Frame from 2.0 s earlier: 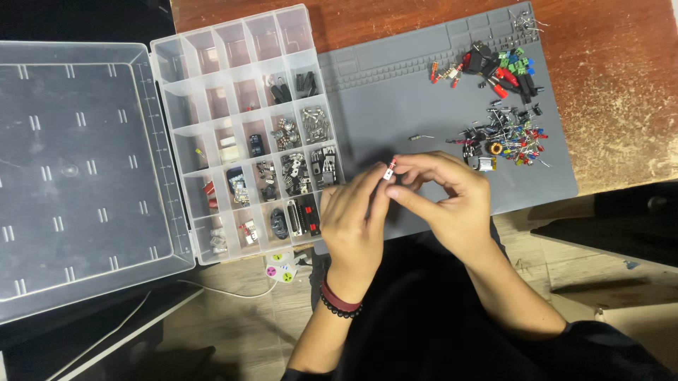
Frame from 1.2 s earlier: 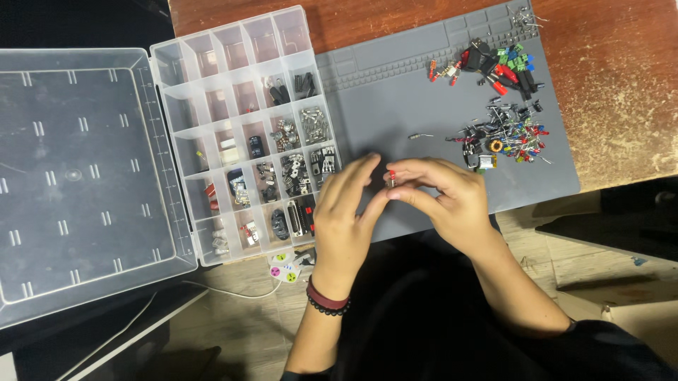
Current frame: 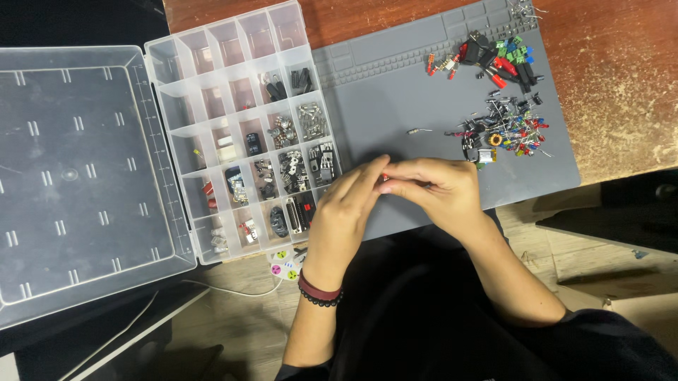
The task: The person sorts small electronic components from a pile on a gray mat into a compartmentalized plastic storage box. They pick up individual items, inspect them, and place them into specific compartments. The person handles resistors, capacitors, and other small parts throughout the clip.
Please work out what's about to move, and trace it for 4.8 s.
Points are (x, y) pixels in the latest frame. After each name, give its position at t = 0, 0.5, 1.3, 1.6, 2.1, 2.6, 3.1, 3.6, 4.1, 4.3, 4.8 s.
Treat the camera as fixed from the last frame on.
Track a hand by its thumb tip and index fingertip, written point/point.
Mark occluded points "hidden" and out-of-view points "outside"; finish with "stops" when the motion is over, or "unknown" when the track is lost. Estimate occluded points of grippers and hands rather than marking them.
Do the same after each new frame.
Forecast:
red and silver USB connector: (385, 178) (384, 174) (382, 168) (382, 168) (385, 161) (387, 163) (391, 171) (392, 180) stops
left hand: (382, 184)/(390, 156) (383, 181)/(393, 151) (381, 177)/(387, 142) (382, 176)/(386, 146) (384, 172)/(381, 139) (387, 173)/(374, 154) (387, 171)/(383, 152) (384, 175)/(393, 166) (385, 180)/(397, 170) stops
right hand: (385, 184)/(384, 168) (383, 181)/(384, 166) (380, 179)/(381, 159) (382, 177)/(382, 159) (387, 166)/(382, 146) (389, 173)/(390, 143) (385, 178)/(390, 155) (384, 193)/(394, 154) (383, 194)/(389, 170) stops

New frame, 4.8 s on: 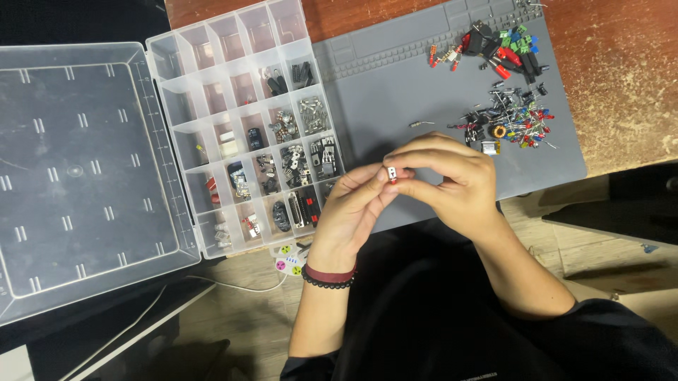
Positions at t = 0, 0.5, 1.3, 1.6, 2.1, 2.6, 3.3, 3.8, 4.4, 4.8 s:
left hand: (386, 171)/(400, 162) (387, 170)/(401, 163) (391, 172)/(404, 166) (392, 173)/(403, 167) (390, 174)/(401, 168) (385, 168)/(391, 162) (369, 161)/(390, 157) (386, 175)/(394, 166) stops
right hand: (385, 184)/(390, 165) (386, 184)/(391, 163) (388, 185)/(392, 167) (388, 187)/(394, 165) (387, 190)/(393, 167) (384, 185)/(389, 151) (394, 187)/(410, 138) (392, 190)/(430, 153) (386, 193)/(429, 160) (386, 188)/(424, 168)

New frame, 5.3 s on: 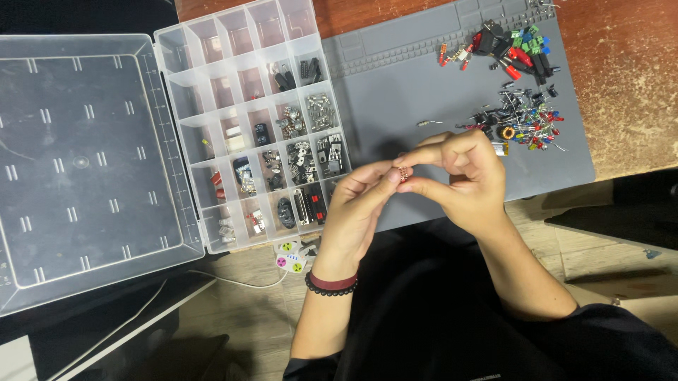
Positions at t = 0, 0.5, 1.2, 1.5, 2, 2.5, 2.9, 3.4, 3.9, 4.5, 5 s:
red and silver USB connector: (404, 174) (403, 175) (287, 198) (243, 207) hidden hidden hidden (255, 218) stops
tiny black component: (492, 68) (492, 68) (492, 68) (492, 68) (492, 68) (492, 68) (492, 68) (496, 66) (416, 136) (404, 163) (394, 169)
left hand: (397, 175)/(404, 162) (398, 174)/(405, 163) (321, 206)/(311, 191) (243, 210)/(232, 207) (255, 211)/(246, 208) (253, 219)/(254, 206) (259, 211)/(253, 206) (272, 208)/(265, 205) (360, 189)/(360, 176) (396, 167)/(399, 158) (387, 171)/(398, 164)
right hand: (397, 184)/(439, 165) (399, 184)/(442, 168) (421, 178)/(443, 153) (449, 144)/(466, 138) (519, 87)/(535, 90) (528, 90)/(532, 90) (505, 77)/(498, 62) (500, 69)/(499, 58) (414, 141)/(416, 136) (403, 164)/(399, 163) (394, 175)/(389, 157)

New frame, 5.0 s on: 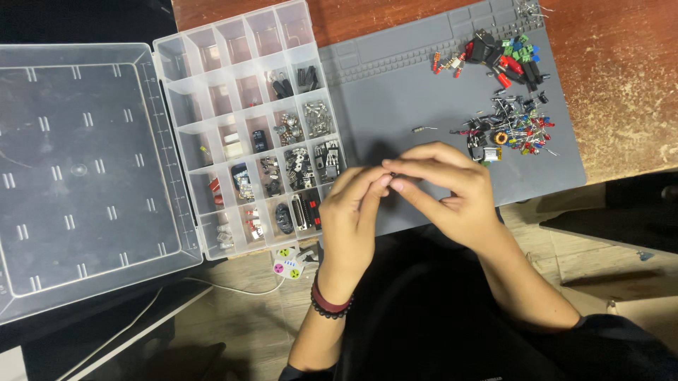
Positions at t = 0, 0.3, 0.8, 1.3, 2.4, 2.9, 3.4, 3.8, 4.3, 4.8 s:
tiny black component: (391, 175) (391, 178) hidden hidden hidden (391, 173) (367, 176) (349, 178) hidden hidden
left hand: (384, 177)/(394, 169) (390, 181)/(397, 176) (392, 175)/(395, 159) (391, 175)/(393, 169) (397, 175)/(401, 166) (398, 183)/(398, 174) (384, 184)/(386, 173) (351, 185)/(351, 178) (261, 189)/(262, 179) (282, 182)/(283, 169)
right hand: (391, 181)/(386, 163) (395, 178)/(394, 172) (396, 167)/(390, 170) (392, 185)/(392, 168) (404, 169)/(405, 176) (397, 174)/(394, 172) (392, 176)/(390, 181) (403, 168)/(399, 173) (431, 143)/(431, 142) (495, 107)/(497, 99)

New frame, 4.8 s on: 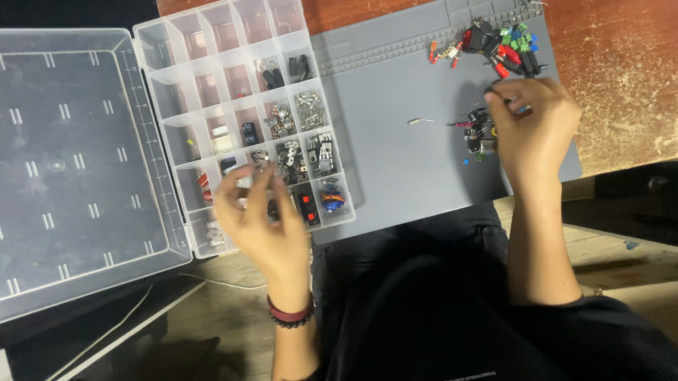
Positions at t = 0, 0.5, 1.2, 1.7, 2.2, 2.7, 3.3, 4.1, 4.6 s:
tiny black component: (487, 65) (488, 62) hidden hidden (375, 177) hidden hidden hidden (362, 185)
left hand: (273, 176)/(273, 163) (348, 181)/(351, 168) (397, 180)/(395, 157) (379, 170)/(383, 157) (373, 176)/(384, 168) (386, 175)/(394, 160) (383, 174)/(390, 170) (390, 181)/(389, 169) (357, 183)/(355, 177)
right hand: (492, 97)/(494, 90) (493, 68)/(489, 57) (400, 158)/(397, 159) (400, 164)/(388, 170) (385, 174)/(382, 166) (393, 172)/(395, 167) (393, 179)/(395, 162) (395, 170)/(393, 179) (377, 180)/(377, 190)

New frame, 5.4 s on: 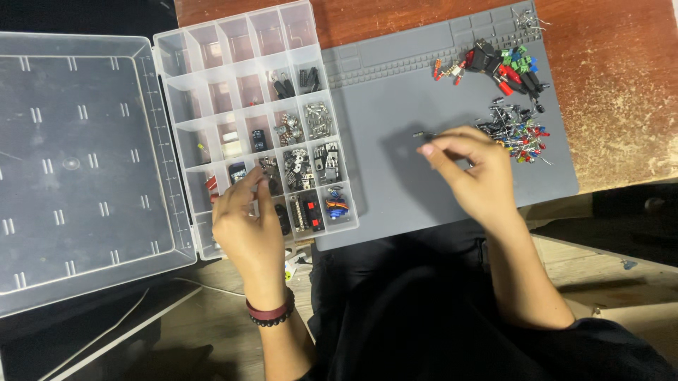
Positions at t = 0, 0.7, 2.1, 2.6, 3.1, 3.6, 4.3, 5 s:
red and copper USB connector: (438, 70) (438, 80) (397, 182) (402, 183) (406, 188) (401, 179) (404, 190) (403, 192)
left hand: (262, 182)/(259, 169) (319, 183)/(315, 166) (390, 190)/(393, 178) (388, 184)/(389, 171) (401, 192)/(404, 162) (398, 188)/(397, 162) (403, 196)/(400, 170) (404, 200)/(401, 176)
right hand: (423, 148)/(426, 156) (435, 89)/(440, 69) (399, 187)/(395, 170) (406, 187)/(398, 171) (405, 176)/(403, 189) (396, 191)/(392, 180) (405, 193)/(388, 189) (401, 194)/(388, 194)

